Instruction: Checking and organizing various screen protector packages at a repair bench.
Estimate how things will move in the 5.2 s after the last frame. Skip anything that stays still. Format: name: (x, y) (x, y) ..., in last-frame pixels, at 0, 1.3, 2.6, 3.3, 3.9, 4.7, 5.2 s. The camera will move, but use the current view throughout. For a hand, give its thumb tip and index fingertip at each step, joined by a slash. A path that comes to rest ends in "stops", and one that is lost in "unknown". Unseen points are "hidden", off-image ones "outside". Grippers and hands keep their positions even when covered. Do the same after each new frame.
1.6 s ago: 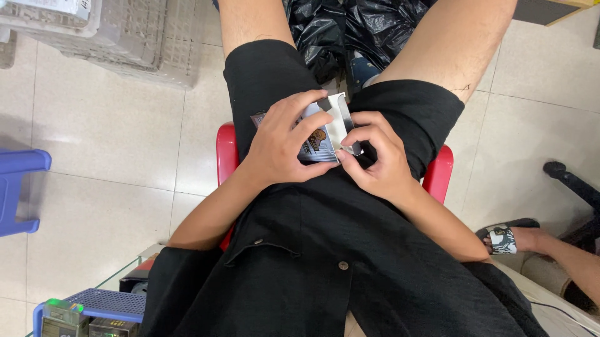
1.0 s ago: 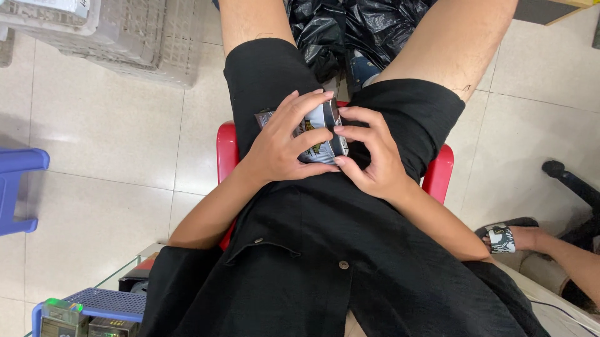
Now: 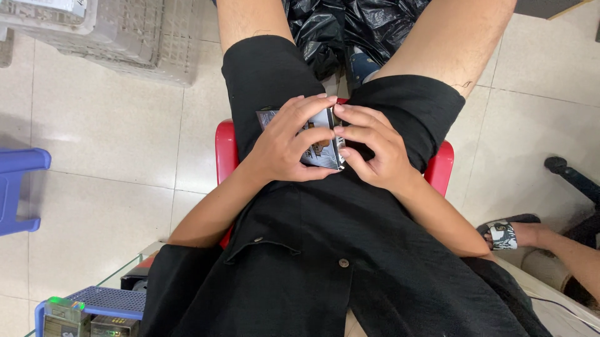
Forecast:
silver-blue and black screen protector box: (305, 136) (327, 98) outside hidden hidden hidden hidden
left hand: (338, 167)/(332, 132) (315, 106)/(317, 84) outside outside outside outside outside
right hand: (338, 146)/(339, 130) (344, 113)/(357, 81) outside outside unknown

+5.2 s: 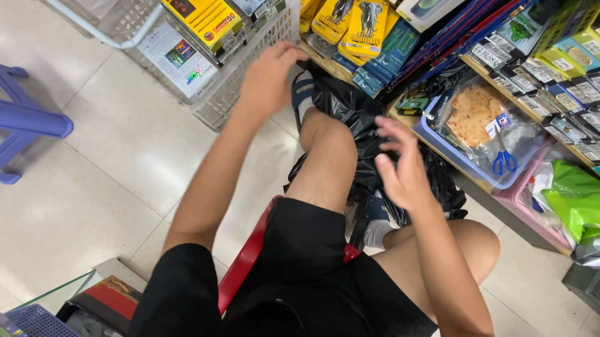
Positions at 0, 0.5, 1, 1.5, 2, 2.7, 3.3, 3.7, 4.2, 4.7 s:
yellow-green screen protector box: (202, 17) outside (297, 63) (336, 301) (347, 304) (339, 287) (338, 288) (334, 283) (338, 278) (357, 283)
left hand: (288, 84)/(303, 59) (246, 37)/(273, 5) (284, 127)/(303, 36) outside/(368, 316) outside outside/(379, 320) outside/(378, 315) outside/(373, 309) outside/(379, 301) outside
right hand: (375, 159)/(384, 128) (329, 212)/(338, 177) (365, 242)/(382, 209) outside/(377, 334) outside (362, 325)/outside (361, 326)/outside (360, 317)/outside (369, 335)/outside (407, 291)/(395, 271)

